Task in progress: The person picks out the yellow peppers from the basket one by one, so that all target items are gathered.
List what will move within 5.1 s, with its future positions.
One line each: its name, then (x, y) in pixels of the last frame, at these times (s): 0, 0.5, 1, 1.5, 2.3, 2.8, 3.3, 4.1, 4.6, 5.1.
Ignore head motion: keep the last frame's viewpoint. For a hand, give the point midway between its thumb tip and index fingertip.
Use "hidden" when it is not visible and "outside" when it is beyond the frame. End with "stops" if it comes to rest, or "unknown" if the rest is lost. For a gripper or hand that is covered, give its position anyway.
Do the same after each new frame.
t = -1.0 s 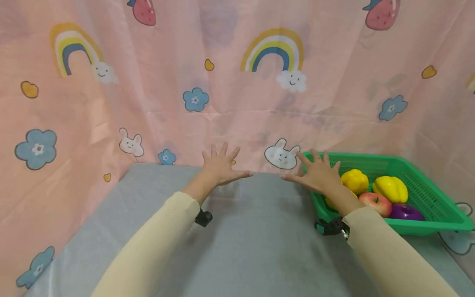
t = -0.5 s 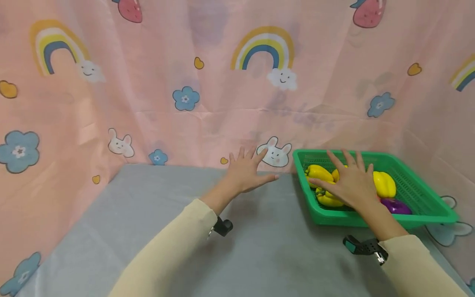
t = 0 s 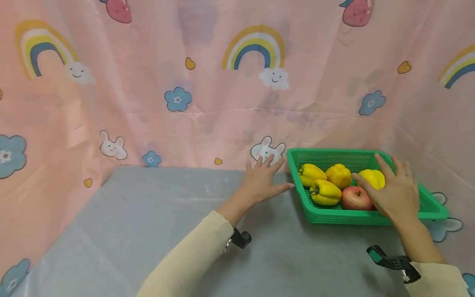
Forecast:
green plastic basket: (359, 186) (359, 186) (359, 186) (358, 188) (355, 188) (345, 182) (308, 176) (255, 175) (242, 176) (242, 177)
left hand: (295, 170) (306, 175) (314, 178) (312, 180) (307, 183) (293, 175) (259, 173) (207, 171) (196, 172) (196, 173)
right hand: (372, 164) (411, 178) (419, 188) (426, 193) (424, 194) (410, 190) (370, 183) (313, 180) (297, 181) (302, 174)

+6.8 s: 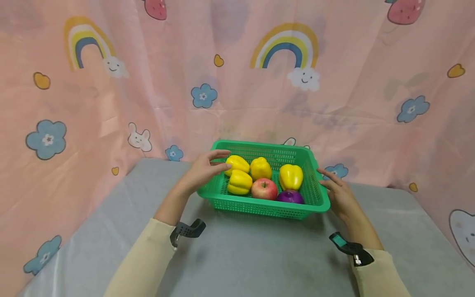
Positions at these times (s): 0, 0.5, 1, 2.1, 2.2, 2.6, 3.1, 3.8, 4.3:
yellow bell pepper: (240, 182) (240, 182) (240, 182) (236, 180) (237, 180) (238, 183) (238, 182) (239, 177) (239, 166)
left hand: (238, 159) (246, 163) (244, 164) (246, 176) (246, 177) (246, 182) (247, 184) (248, 173) (247, 165)

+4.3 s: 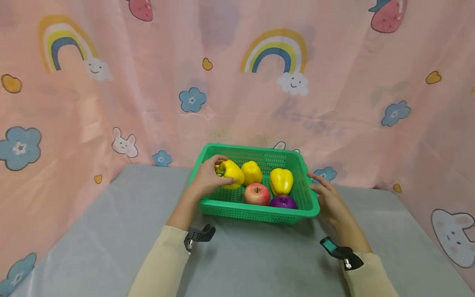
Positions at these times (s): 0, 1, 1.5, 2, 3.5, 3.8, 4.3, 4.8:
yellow bell pepper: (231, 174) (200, 156) (194, 154) (184, 155) (174, 168) (174, 171) (178, 176) (180, 175)
left hand: (238, 170) (206, 151) (200, 149) (190, 150) (185, 162) (185, 164) (189, 169) (193, 171)

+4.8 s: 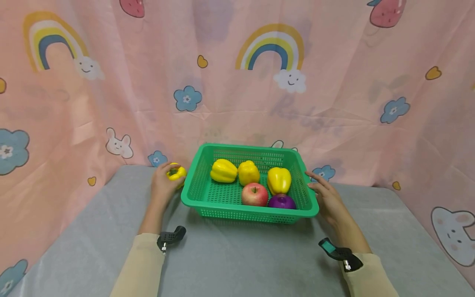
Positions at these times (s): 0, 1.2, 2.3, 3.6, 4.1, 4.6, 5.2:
yellow bell pepper: (224, 172) (224, 172) (224, 172) (225, 171) (229, 170) (232, 171) (236, 172)
left hand: (189, 171) (191, 157) (226, 149) (232, 162) (233, 163) (239, 164) (243, 167)

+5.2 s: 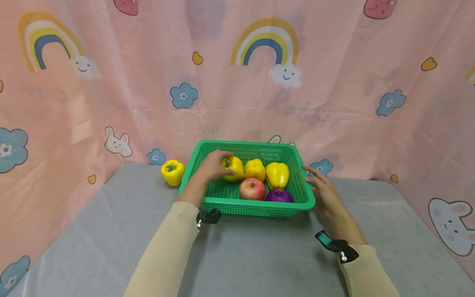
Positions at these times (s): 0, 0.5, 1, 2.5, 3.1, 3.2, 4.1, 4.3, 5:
yellow bell pepper: (233, 168) (234, 169) (233, 168) (201, 158) (174, 156) (175, 156) (144, 159) (142, 162) (145, 173)
left hand: (241, 163) (244, 166) (244, 165) (212, 155) (183, 151) (183, 151) (154, 154) (151, 156) (154, 167)

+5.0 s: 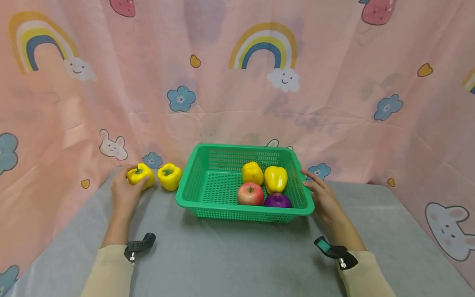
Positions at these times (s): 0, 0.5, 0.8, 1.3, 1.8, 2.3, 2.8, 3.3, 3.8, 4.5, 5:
left hand: (150, 171) (151, 170) (153, 171) (153, 171) (154, 163) (172, 152) (204, 146) (234, 153) (254, 160) (273, 164) (270, 171)

